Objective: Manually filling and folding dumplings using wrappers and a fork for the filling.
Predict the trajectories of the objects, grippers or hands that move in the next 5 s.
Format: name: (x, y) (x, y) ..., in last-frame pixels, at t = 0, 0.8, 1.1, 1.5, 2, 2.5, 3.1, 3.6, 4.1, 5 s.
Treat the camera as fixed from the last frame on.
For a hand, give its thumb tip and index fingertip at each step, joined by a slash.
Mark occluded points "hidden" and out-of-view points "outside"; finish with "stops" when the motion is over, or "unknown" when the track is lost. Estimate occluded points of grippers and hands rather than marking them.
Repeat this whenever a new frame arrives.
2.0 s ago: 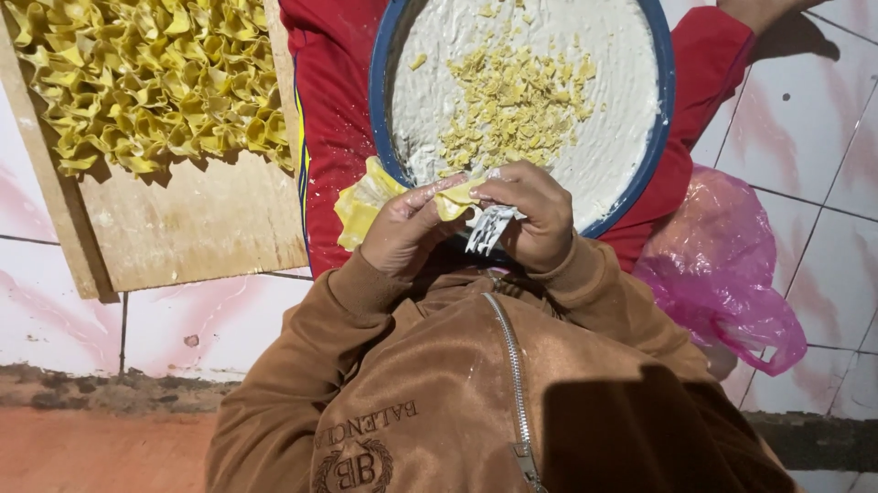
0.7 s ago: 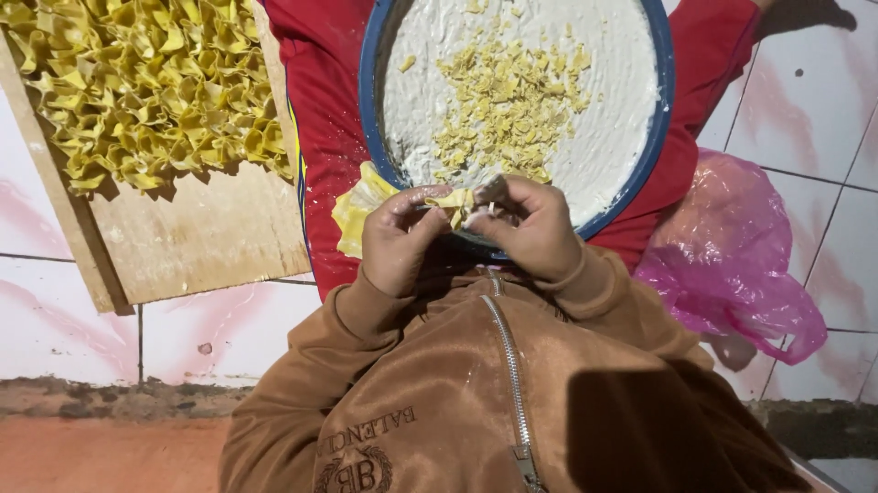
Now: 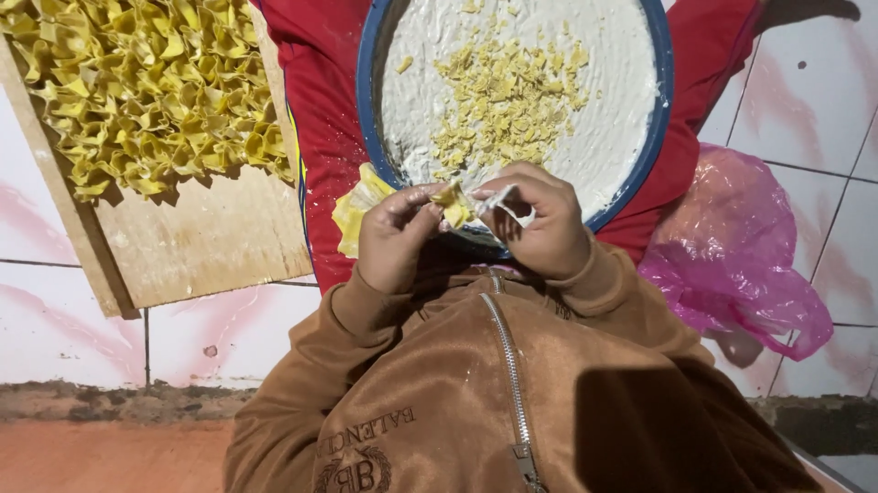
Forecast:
metal fork: (499, 203) (495, 204) (500, 196) (501, 193) (502, 182) (526, 183) (531, 188) (513, 178) (496, 194) (475, 217)
yellow dumpling: (453, 203) (458, 209) (461, 215) (464, 222) (460, 215) (249, 216) hidden hidden (245, 180) (245, 180)
yellow dumpling wrapper: hidden hidden hidden hidden hidden hidden hidden (370, 227) (369, 220) (375, 199)
left hand: (436, 207)/(438, 190) (455, 213)/(442, 207) (461, 220)/(459, 188) (462, 227)/(468, 212) (453, 225)/(456, 216) (252, 214)/(242, 219) (255, 169)/(252, 168) (285, 179)/(290, 189) (380, 249)/(380, 244) (354, 201)/(357, 212)
right hand: (471, 203)/(472, 192) (469, 203)/(466, 192) (470, 206)/(469, 194) (470, 210)/(479, 196) (469, 208)/(479, 192) (492, 199)/(504, 182) (494, 199)/(506, 185) (526, 194)/(518, 173) (518, 203)/(510, 196) (485, 214)/(478, 207)

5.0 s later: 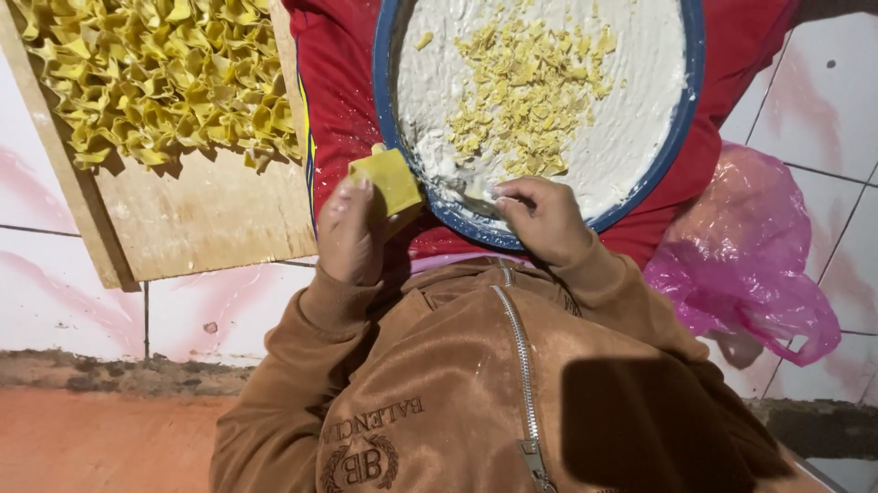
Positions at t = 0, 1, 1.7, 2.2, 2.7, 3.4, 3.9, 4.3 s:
metal fork: (488, 205) (504, 185) (493, 179) (474, 180) (479, 175) (474, 170) (490, 179) (482, 200)
yellow dumpling wrapper: (386, 182) (419, 169) (438, 199) (431, 172) (435, 170) (468, 191) (448, 189) (456, 188)
left hand: (365, 183)/(368, 194) (398, 158)/(412, 165) (426, 181)/(429, 213) (397, 147)/(419, 159) (402, 143)/(429, 157) (444, 153)/(455, 207) (434, 182)/(458, 173) (451, 189)/(451, 173)
right hand: (499, 203)/(492, 195) (517, 191)/(510, 187) (531, 173)/(523, 183) (508, 188)/(496, 183) (473, 192)/(477, 175) (472, 187)/(469, 154) (474, 183)/(478, 169) (465, 195)/(467, 183)

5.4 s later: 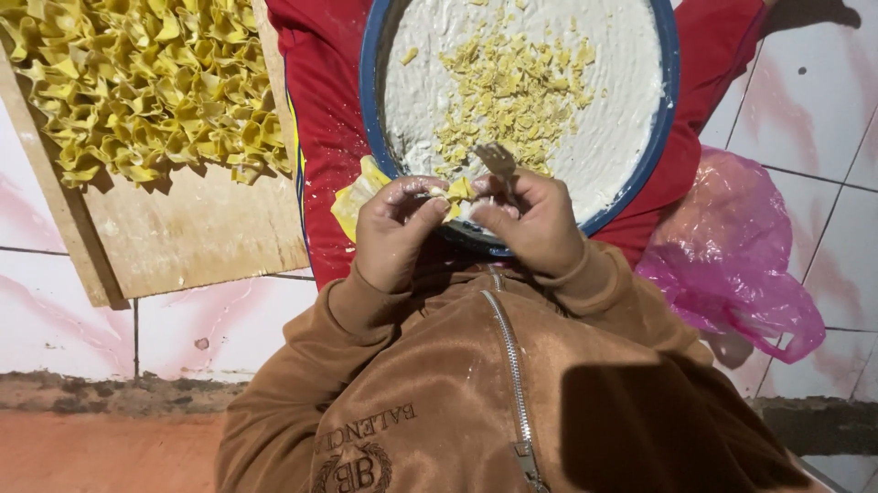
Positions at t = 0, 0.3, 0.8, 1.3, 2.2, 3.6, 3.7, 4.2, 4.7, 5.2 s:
metal fork: (499, 167) (489, 172) (478, 177) (536, 171) (527, 175) stops
yellow dumpling wrapper: (458, 194) (460, 188) (434, 190) (207, 221) (275, 179) (281, 178) stops
left hand: (444, 200)/(437, 183) (443, 203)/(442, 185) (434, 198)/(423, 181) (223, 224)/(199, 232) (280, 188)/(275, 183) (282, 186)/(275, 183) (284, 183)/(278, 182) (291, 188)/(268, 171) (284, 180)/(277, 175) (244, 197)/(226, 185)
right hand: (464, 202)/(473, 197) (464, 200)/(474, 184) (470, 195)/(466, 182) (509, 195)/(507, 189) (495, 201)/(494, 197) stops

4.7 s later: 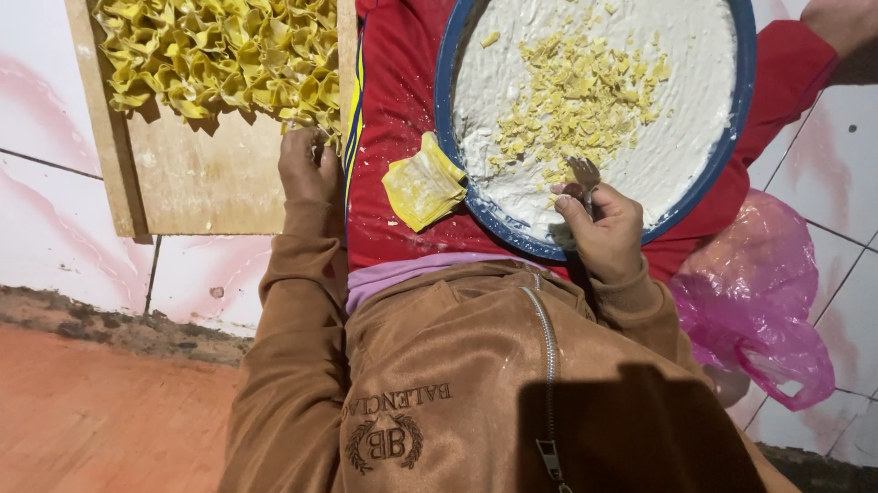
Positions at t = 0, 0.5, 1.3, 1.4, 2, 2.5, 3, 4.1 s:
metal fork: (587, 181) (585, 179) (583, 181) (582, 180) (585, 182) (584, 183) (584, 177) (566, 223)
left hand: (325, 144)/(321, 137) (284, 153)/(269, 138) (289, 127)/(290, 111) (296, 131)/(294, 110) (298, 131)/(278, 107) (300, 144)/(300, 116) (297, 153)/(302, 131) (399, 179)/(398, 186)
right hand: (549, 200)/(551, 203) (548, 199)/(549, 201) (546, 199)/(548, 200) (545, 198)/(549, 202) (551, 199)/(552, 202) (549, 202)/(551, 200) (573, 201)/(573, 196) (590, 229)/(572, 231)

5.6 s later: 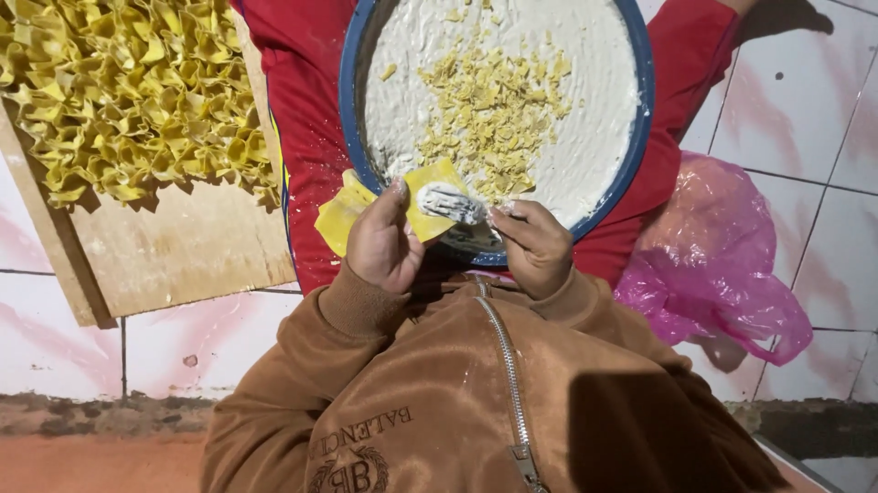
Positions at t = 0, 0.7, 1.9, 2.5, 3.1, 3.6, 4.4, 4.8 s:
metal fork: (473, 210) (489, 203) (488, 199) (464, 211) (466, 215) (488, 190) (461, 194) (448, 202)
yellow dumpling wrapper: (436, 200) (449, 216) (438, 188) (442, 219) (452, 215) (458, 207) (449, 207) (445, 206)
left hand: (402, 192)/(422, 188) (439, 195)/(447, 221) (404, 165)/(430, 192) (444, 173)/(467, 200) (455, 209)/(456, 188) (447, 207)/(452, 195) (446, 210)/(454, 197) (437, 210)/(444, 199)
right hand: (497, 220)/(491, 217) (521, 201)/(514, 202) (488, 210)/(491, 198) (467, 201)/(462, 197) (465, 208)/(461, 204) (473, 199)/(477, 202) (467, 194)/(460, 189) (464, 201)/(448, 185)

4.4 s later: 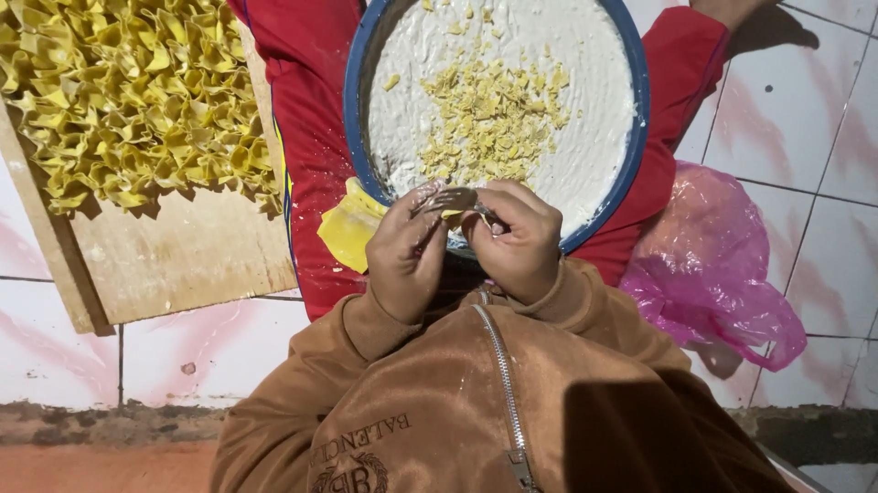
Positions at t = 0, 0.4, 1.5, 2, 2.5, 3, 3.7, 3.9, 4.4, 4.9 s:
metal fork: (461, 201) (448, 209) (459, 192) (476, 182) (483, 190) (480, 190) (491, 229) (497, 235) (478, 244) (440, 215)
yellow dumpling wrapper: (450, 214) (445, 213) (434, 210) (338, 223) hidden hidden (252, 212) stops
yellow dumpling wrapper: hidden hidden hidden hidden (363, 229) (363, 229) (363, 229) (364, 222) (364, 222) (396, 209)
left hand: (446, 217)/(454, 204) (438, 217)/(445, 206) (433, 212)/(424, 195) (353, 229)/(357, 228) (259, 213)/(254, 217) (275, 205)/(248, 190) (371, 248)/(370, 247) (367, 245)/(365, 244) (362, 240)/(359, 237) (380, 201)/(383, 195)
right hand: (467, 201)/(460, 196) (464, 208)/(449, 192) (448, 203)/(450, 194) (468, 200)/(469, 181) (480, 205)/(482, 193) (494, 209)/(486, 191) (511, 241)/(507, 244) (511, 243)/(514, 250) (489, 241)/(481, 238) (462, 230)/(452, 220)

